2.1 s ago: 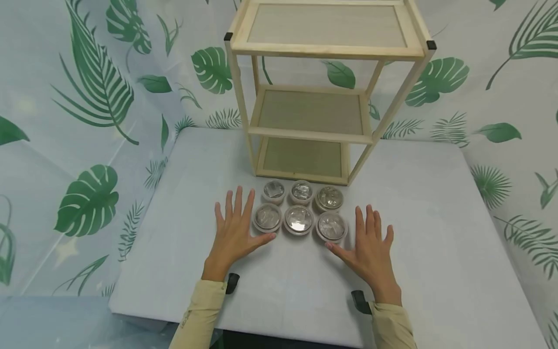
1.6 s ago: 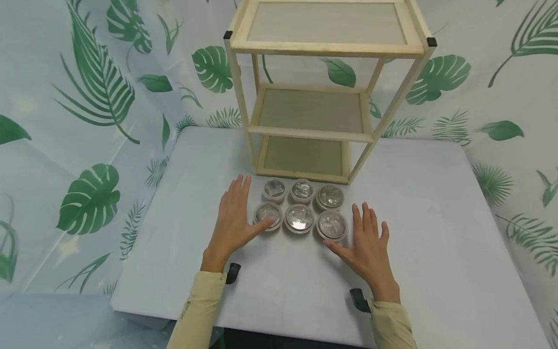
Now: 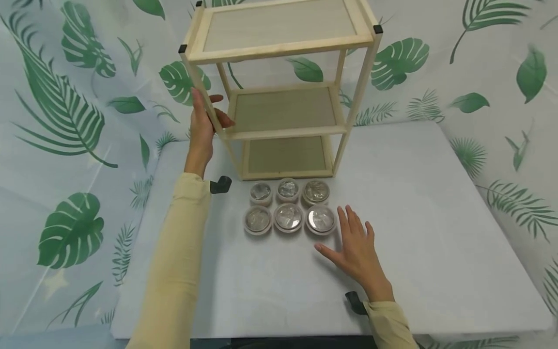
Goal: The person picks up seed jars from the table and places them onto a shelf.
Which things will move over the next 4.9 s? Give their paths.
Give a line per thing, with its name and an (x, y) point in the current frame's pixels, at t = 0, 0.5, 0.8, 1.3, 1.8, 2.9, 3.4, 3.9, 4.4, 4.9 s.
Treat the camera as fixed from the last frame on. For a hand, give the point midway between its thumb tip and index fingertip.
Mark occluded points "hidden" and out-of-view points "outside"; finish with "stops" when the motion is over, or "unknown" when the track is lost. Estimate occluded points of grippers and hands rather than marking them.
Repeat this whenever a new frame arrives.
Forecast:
clear-lidded seed jar with red label: (320, 221) (320, 221) (320, 220) (319, 221) (321, 222) (327, 199) (329, 171) (319, 125) (296, 77) (258, 12)
left hand: (221, 96) (215, 108) stops
right hand: (337, 228) (335, 222) (331, 219) (328, 219) (330, 220) (337, 197) (338, 168) (327, 122) (301, 70) outside

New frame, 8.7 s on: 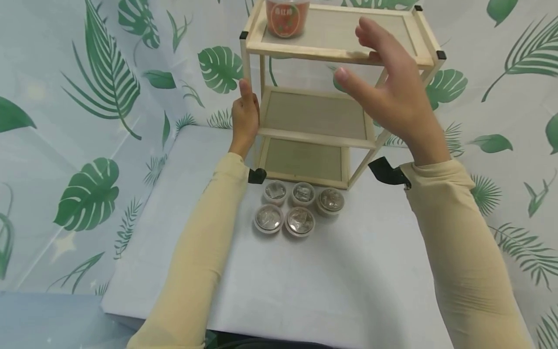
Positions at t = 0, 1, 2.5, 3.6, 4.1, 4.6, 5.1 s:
right hand: (358, 50) (350, 109) (319, 194) (311, 216) stops

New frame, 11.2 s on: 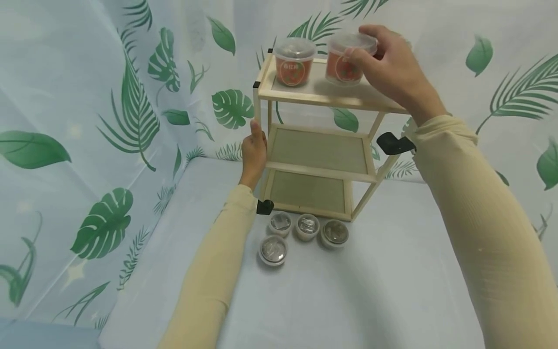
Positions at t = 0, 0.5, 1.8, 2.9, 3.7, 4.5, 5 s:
right hand: (363, 41) (359, 52) (379, 44) (388, 91) (351, 155) (309, 205) (287, 229)

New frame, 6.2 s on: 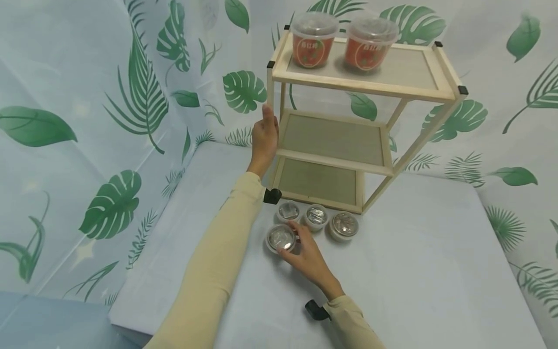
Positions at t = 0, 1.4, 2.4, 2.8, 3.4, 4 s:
clear-lidded seed jar with red label: (281, 239) (281, 240) (292, 239) (318, 236) (358, 213) (406, 157)
right hand: (292, 235) (291, 237) (302, 236) (328, 235) (371, 209) (421, 155)

